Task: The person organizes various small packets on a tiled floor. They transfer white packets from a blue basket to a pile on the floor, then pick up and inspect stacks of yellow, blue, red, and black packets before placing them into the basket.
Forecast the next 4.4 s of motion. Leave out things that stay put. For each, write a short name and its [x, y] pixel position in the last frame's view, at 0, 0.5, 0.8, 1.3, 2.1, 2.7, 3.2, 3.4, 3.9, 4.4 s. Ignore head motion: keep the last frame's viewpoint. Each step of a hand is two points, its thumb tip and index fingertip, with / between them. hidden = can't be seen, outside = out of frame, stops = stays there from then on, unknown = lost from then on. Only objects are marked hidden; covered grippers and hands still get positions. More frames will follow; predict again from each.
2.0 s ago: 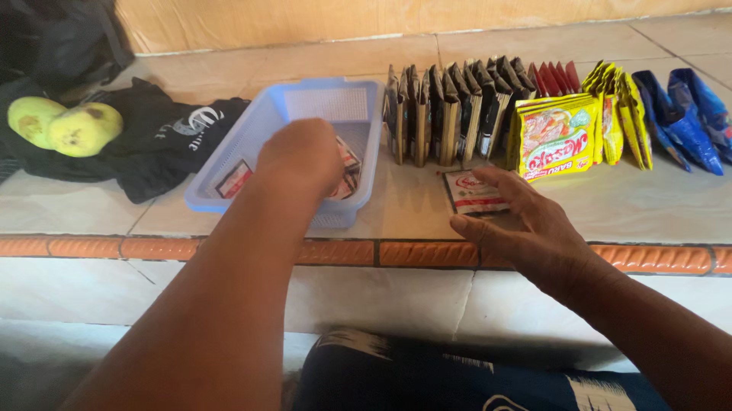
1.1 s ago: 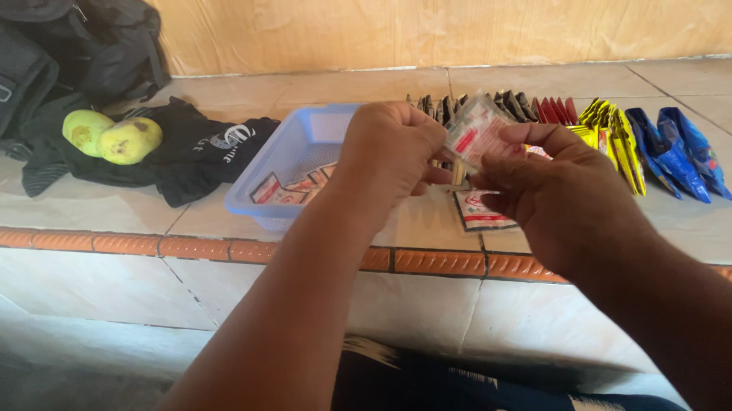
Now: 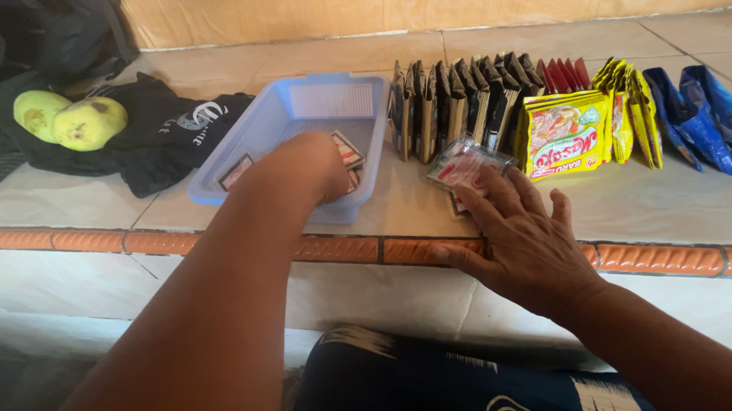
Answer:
white and red sachet: hidden hidden hidden hidden [423, 127] [455, 192] [437, 179] stops
left hand: [339, 184]/[326, 172] [320, 185]/[321, 175] [308, 181]/[307, 171] [321, 182]/[310, 172] [421, 106]/[397, 92] [405, 137]/[392, 105] [316, 167]/[307, 159] [317, 181]/[300, 165] [323, 160]/[304, 160] [318, 57]/[325, 71]
right hand: [441, 257]/[458, 183] [442, 261]/[459, 184] [442, 264]/[460, 188] [442, 267]/[460, 187] [511, 120]/[509, 98] [467, 193]/[462, 162] [437, 232]/[437, 182] [432, 239]/[436, 183] [431, 238]/[438, 187] [442, 207]/[445, 166]

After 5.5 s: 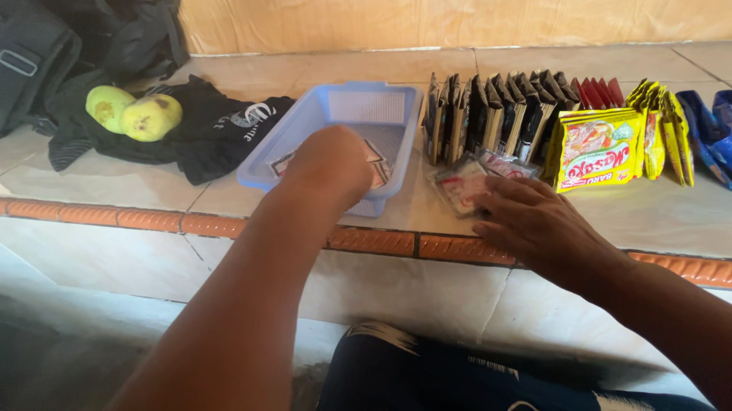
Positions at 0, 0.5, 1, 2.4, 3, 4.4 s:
white and red sachet: hidden hidden hidden [536, 120] [484, 185] [495, 196]
left hand: [362, 166]/[353, 163] [348, 180]/[339, 171] [345, 180]/[337, 169] [507, 121]/[498, 113] [355, 171]/[348, 166] [422, 102]/[399, 83]
right hand: [486, 239]/[477, 215] [472, 240]/[488, 193] [470, 244]/[485, 192] [549, 112]/[543, 93] [475, 232]/[483, 184] [526, 169]/[520, 151]

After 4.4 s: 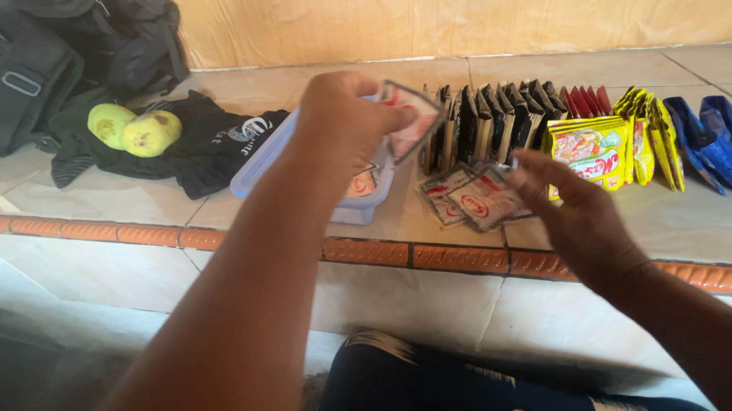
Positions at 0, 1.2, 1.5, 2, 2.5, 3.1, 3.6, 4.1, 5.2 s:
white and red sachet: [409, 120] [417, 194] stops
white and red sachet: hidden hidden hidden hidden [362, 156] [455, 151] [457, 173] [416, 186] [421, 185]
left hand: [409, 115]/[388, 96] [350, 144]/[350, 134] [346, 173]/[342, 167] [347, 182]/[341, 174] [364, 171]/[339, 166] [436, 148]/[435, 152] [367, 136]/[370, 137] [359, 180]/[349, 175] [363, 197]/[344, 186]
right hand: [513, 179]/[510, 160] [447, 215]/[452, 183] [445, 226]/[452, 195] [442, 229]/[449, 196] [442, 230]/[450, 191] [500, 171]/[499, 134] [480, 183]/[480, 177] [435, 234]/[436, 206] [431, 239]/[444, 200]

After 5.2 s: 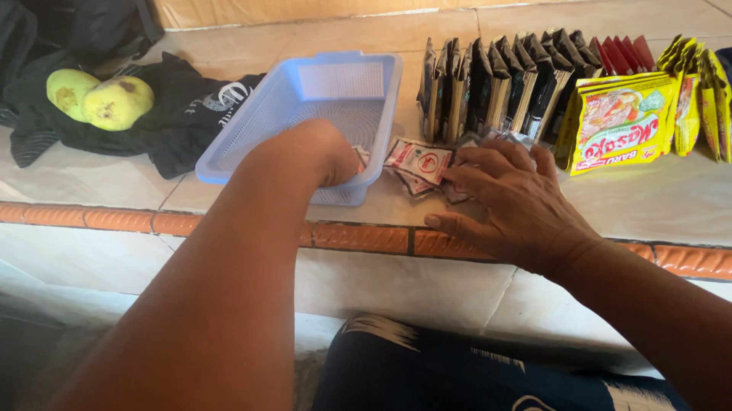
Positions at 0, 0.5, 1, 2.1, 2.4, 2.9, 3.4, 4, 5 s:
white and red sachet: [360, 158] [352, 159] [480, 106] [519, 154] [525, 155] [522, 161] [522, 161] hidden hidden
white and red sachet: hidden hidden hidden hidden hidden [354, 166] [398, 85] [455, 161] [410, 167]
left hand: [355, 180]/[334, 166] [361, 163]/[330, 161] [476, 106]/[426, 75] [465, 177]/[476, 176] [353, 167]/[326, 156] [355, 174]/[321, 168] [378, 71]/[371, 66] [371, 181]/[391, 162] [329, 176]/[306, 164]
right hand: [435, 229]/[449, 182] [443, 219]/[455, 172] [515, 119]/[515, 114] [506, 187]/[509, 169] [483, 205]/[494, 184] [476, 208]/[493, 186] [489, 156]/[508, 127] [478, 164]/[485, 158] [442, 193]/[450, 173]

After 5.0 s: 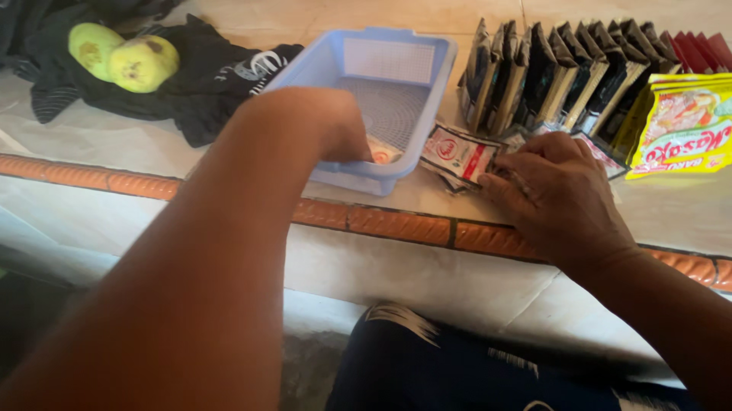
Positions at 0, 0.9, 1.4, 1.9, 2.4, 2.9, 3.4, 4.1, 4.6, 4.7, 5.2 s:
white and red sachet: hidden [418, 59] [512, 129] [467, 143] [475, 154] stops
white and red sachet: hidden hidden hidden hidden hidden hidden hidden hidden [406, 102] [414, 86] [558, 148]
left hand: [365, 158]/[339, 143] [406, 52]/[387, 47] [422, 104]/[401, 107] [398, 152]/[364, 143] [375, 148]/[354, 142] [358, 158]/[340, 144] [341, 155]/[333, 139] [354, 130]/[351, 127] [379, 71]/[376, 45] [399, 52]/[398, 28] [539, 121]/[552, 112]
right hand: [489, 185]/[499, 164] [525, 147]/[541, 120] [547, 143]/[548, 124] [488, 185]/[488, 149] [481, 193]/[498, 149] [483, 193]/[498, 152] [484, 191]/[499, 150] [498, 192]/[507, 150] [516, 178]/[529, 142] [513, 173]/[524, 140] [534, 172]/[584, 94]

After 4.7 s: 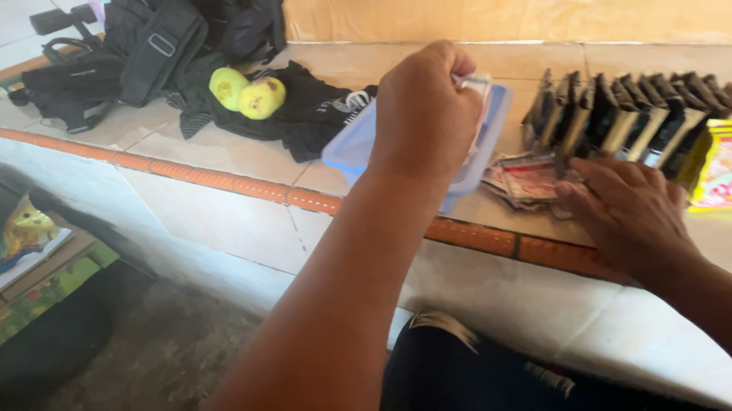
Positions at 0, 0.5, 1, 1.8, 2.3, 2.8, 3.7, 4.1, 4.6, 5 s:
white and red sachet: [532, 178] [532, 178] [532, 178] [532, 178] [527, 187] [585, 178] [474, 170] [430, 167] [430, 167] hidden
white and red sachet: [476, 112] [608, 171] [516, 166] [394, 159] [394, 159] [394, 159] [394, 159] [394, 159] [394, 159] hidden
white and red sachet: hidden hidden hidden hidden hidden hidden [630, 193] [634, 187] [561, 130] hidden
left hand: [465, 85]/[466, 67] [589, 146]/[602, 139] [531, 161]/[535, 140] [454, 188]/[445, 168] [476, 192]/[475, 177] [542, 180]/[563, 138] [502, 126]/[497, 117] [644, 194]/[602, 195] [561, 129]/[568, 145] [451, 69]/[445, 94]
right hand: [564, 195]/[578, 166] [583, 192]/[635, 124] [592, 184]/[605, 182] [505, 191]/[522, 137] [550, 217]/[550, 203] [617, 184]/[620, 189] [619, 220]/[637, 211] [676, 195]/[672, 199] [606, 218]/[626, 176] [579, 230]/[600, 204]

